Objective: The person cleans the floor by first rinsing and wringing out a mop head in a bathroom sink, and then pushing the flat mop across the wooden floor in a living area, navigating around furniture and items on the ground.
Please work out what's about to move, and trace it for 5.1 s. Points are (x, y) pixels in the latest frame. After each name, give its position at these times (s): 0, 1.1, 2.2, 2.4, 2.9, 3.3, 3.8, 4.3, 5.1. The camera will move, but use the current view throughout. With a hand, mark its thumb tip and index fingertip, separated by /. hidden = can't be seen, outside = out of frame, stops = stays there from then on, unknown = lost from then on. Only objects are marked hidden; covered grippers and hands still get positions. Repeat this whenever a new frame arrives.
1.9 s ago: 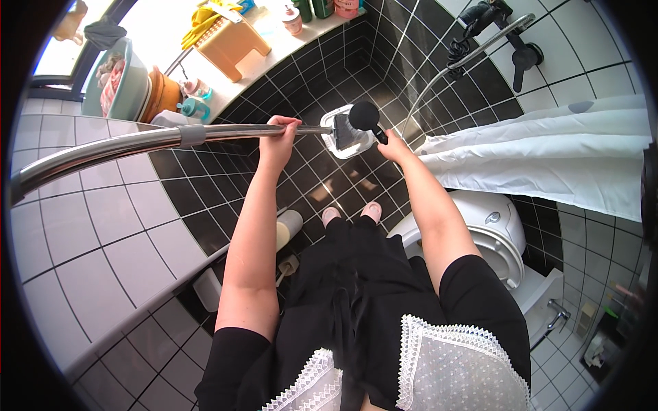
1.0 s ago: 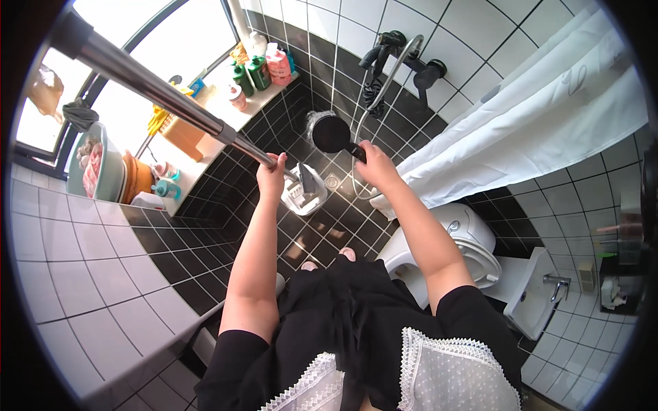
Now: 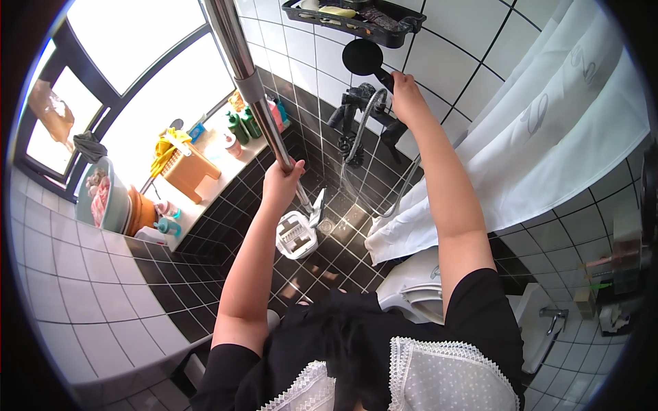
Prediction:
flat mop with steel pole: (273, 139) (284, 171) (230, 179) (239, 211) (243, 196) (249, 210) (273, 220) (338, 260) (441, 389)
black handheld shower head: (368, 62) (346, 81) (346, 81) (346, 81) (346, 81) (346, 81) hidden hidden hidden
left hand: (300, 164)/(293, 172) (300, 185)/(288, 188) (258, 212)/(253, 201) (267, 230)/(264, 219) (262, 226)/(258, 213) (268, 241)/(267, 229) (282, 242)/(282, 235) (315, 282)/(314, 275) (408, 403)/(412, 398)
right hand: (395, 97)/(394, 78) (288, 212)/(288, 192) (195, 198)/(212, 193) (217, 232)/(229, 236) (207, 213)/(220, 219) (211, 230)/(224, 234) (228, 234)/(241, 240) (297, 283)/(316, 290) outside

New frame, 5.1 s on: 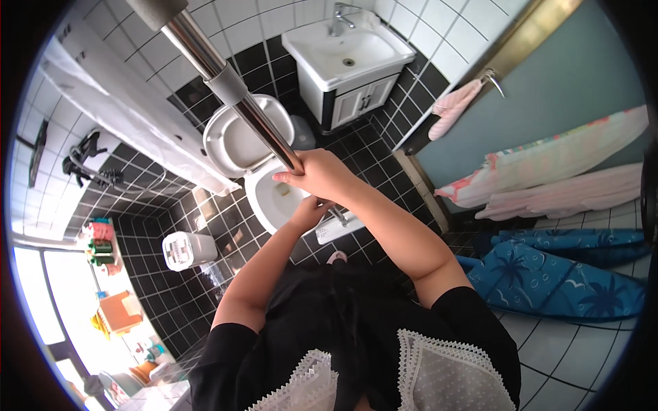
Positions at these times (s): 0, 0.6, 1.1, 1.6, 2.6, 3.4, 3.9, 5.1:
flat mop with steel pole: (286, 159) (420, 93) (429, 68) (430, 59) (463, 107) (544, 123) (524, 128) (507, 135)
frosted glass door: (545, 103) (545, 103) (570, 108) (569, 112) (549, 284) stops
left hand: (332, 205)/(331, 198) (416, 119)/(410, 113) (429, 93)/(426, 89) (430, 82)/(427, 79) (445, 110)/(445, 106) (519, 137)/(524, 131) (513, 136)/(514, 138) (493, 156)/(493, 155)
right hand: (278, 179)/(301, 175) (454, 113)/(466, 102) (476, 103)/(490, 99) (472, 98)/(486, 91) (445, 147)/(448, 153) (550, 104)/(555, 107) (538, 115)/(541, 115) (514, 141)/(508, 138)

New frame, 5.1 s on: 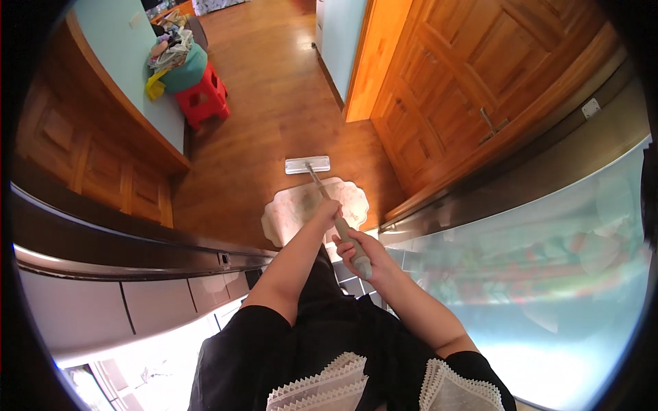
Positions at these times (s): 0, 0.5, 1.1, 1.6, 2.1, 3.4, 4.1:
flat mop with steel pole: (323, 191) (307, 135) (285, 70) (276, 33) (267, 19) outside outside
left hand: (340, 205)/(339, 207) (329, 151)/(327, 153) (301, 88)/(300, 88) (285, 46)/(288, 47) (281, 30)/(279, 31) outside/(257, 1) outside
right hand: (349, 232)/(340, 233) (333, 158)/(329, 157) (302, 76)/(296, 75) (283, 29)/(281, 29) (279, 16)/(277, 15) outside outside

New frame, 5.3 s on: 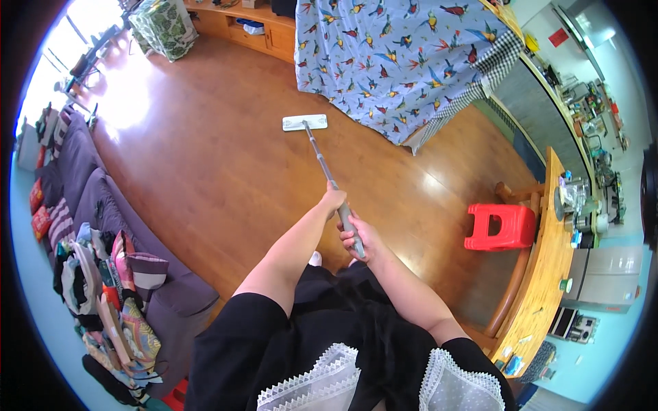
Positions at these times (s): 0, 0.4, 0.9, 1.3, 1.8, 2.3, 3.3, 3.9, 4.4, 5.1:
flat mop with steel pole: (324, 166) (325, 122) (318, 86) (286, 55) (252, 32) (228, 17) (200, 12) (204, 15) (214, 21) (195, 23)
left hand: (344, 196)/(327, 182) (344, 148)/(328, 141) (340, 110)/(326, 106) (310, 74)/(298, 73) (274, 44)/(265, 47) (247, 25)/(238, 31) (213, 17)/(206, 23) (221, 20)/(214, 27) (235, 30)/(230, 32) (215, 29)/(208, 34)
right hand: (350, 217)/(346, 210) (355, 157)/(349, 152) (354, 109)/(347, 107) (316, 67)/(312, 67) (274, 34)/(271, 36) (247, 16)/(247, 19) (209, 6)/(212, 9) (219, 8)/(220, 12) (234, 8)/(230, 13) (213, 15)/(212, 19)

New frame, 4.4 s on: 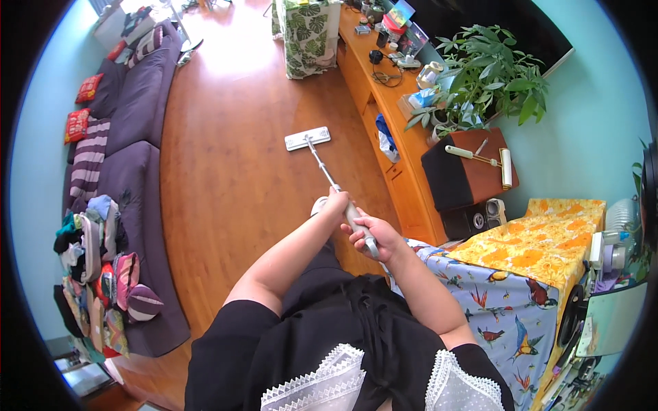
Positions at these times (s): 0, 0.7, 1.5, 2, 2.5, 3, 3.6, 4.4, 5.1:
flat mop with steel pole: (326, 173) (310, 121) (296, 81) (286, 121) (278, 165) (267, 132) (250, 76) (253, 26) (248, 8)
left hand: (348, 197)/(341, 191) (330, 151)/(321, 143) (312, 105)/(309, 101) (306, 148)/(303, 142) (303, 187)/(299, 182) (293, 157)/(288, 154) (269, 93)/(267, 94) (267, 41)/(266, 43) (260, 20)/(259, 22)
right hand: (357, 220)/(350, 206) (331, 160)/(330, 153) (309, 105)/(310, 103) (304, 155)/(302, 152) (301, 205)/(297, 211) (287, 171)/(285, 164) (259, 92)/(261, 91) (260, 31)/(259, 32) (250, 9)/(251, 11)

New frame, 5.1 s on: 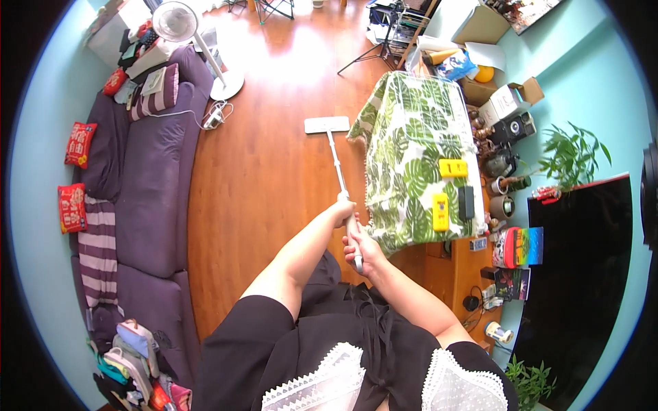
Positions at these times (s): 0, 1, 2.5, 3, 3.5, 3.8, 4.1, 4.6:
flat mop with steel pole: (339, 172) (332, 80) (311, 39) (309, 17) outside outside outside outside
left hand: (356, 202)/(351, 198) (342, 108)/(338, 108) (323, 62)/(320, 62) (320, 36)/(317, 37) (314, 15)/(312, 16) (317, 5)/(315, 5) outside/(318, 0) outside
right hand: (353, 230)/(352, 221) (338, 111)/(340, 109) (318, 52)/(318, 55) (314, 23)/(314, 25) (307, 3)/(309, 6) outside outside outside

